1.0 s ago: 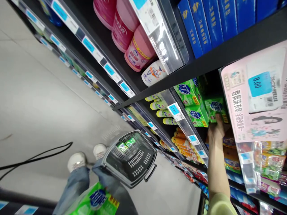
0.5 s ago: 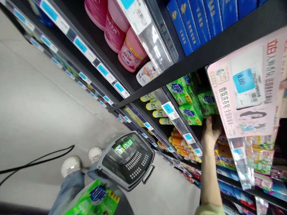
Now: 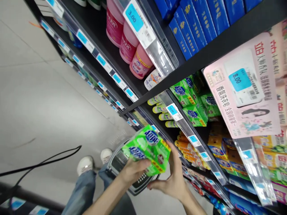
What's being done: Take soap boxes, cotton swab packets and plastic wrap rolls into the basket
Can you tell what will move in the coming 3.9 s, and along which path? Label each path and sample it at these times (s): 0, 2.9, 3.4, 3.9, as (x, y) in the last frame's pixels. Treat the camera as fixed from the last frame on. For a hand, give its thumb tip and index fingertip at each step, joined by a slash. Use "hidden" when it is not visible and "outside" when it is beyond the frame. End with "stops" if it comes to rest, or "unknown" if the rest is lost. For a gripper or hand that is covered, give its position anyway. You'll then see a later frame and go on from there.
green soap box: (147, 150) hidden hidden (197, 75)

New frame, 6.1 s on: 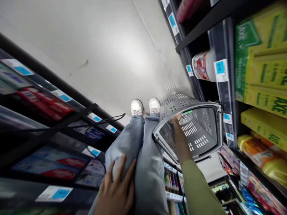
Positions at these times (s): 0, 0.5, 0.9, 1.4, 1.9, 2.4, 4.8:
green soap box: (178, 132) (188, 202) hidden hidden hidden hidden hidden
left hand: (128, 182)/(135, 161) outside/(145, 205) unknown

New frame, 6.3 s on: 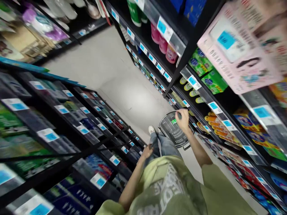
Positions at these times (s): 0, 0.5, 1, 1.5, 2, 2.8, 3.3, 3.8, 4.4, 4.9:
green soap box: (174, 121) (174, 121) (173, 123) (174, 124) (169, 125) (173, 119) (164, 126) (168, 122) (175, 122) (206, 106)

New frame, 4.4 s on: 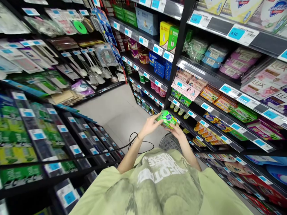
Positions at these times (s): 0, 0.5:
green soap box: (167, 119) (183, 111)
left hand: (164, 121)/(162, 113) (170, 125)/(170, 119)
right hand: (169, 123)/(168, 119) (184, 118)/(189, 110)

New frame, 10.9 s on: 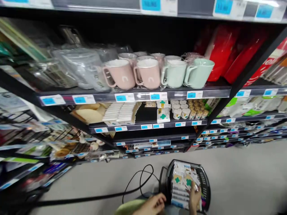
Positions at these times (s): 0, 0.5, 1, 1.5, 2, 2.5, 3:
cotton swab packet with green clover: hidden (160, 163) (150, 168) (153, 171) (150, 171) (150, 170) (152, 169)
left hand: (166, 206)/(168, 202) (153, 164)/(157, 162) (142, 167)/(147, 161) (146, 180)/(146, 161) (146, 179)/(148, 173) (147, 178)/(149, 168) (146, 177)/(149, 170)

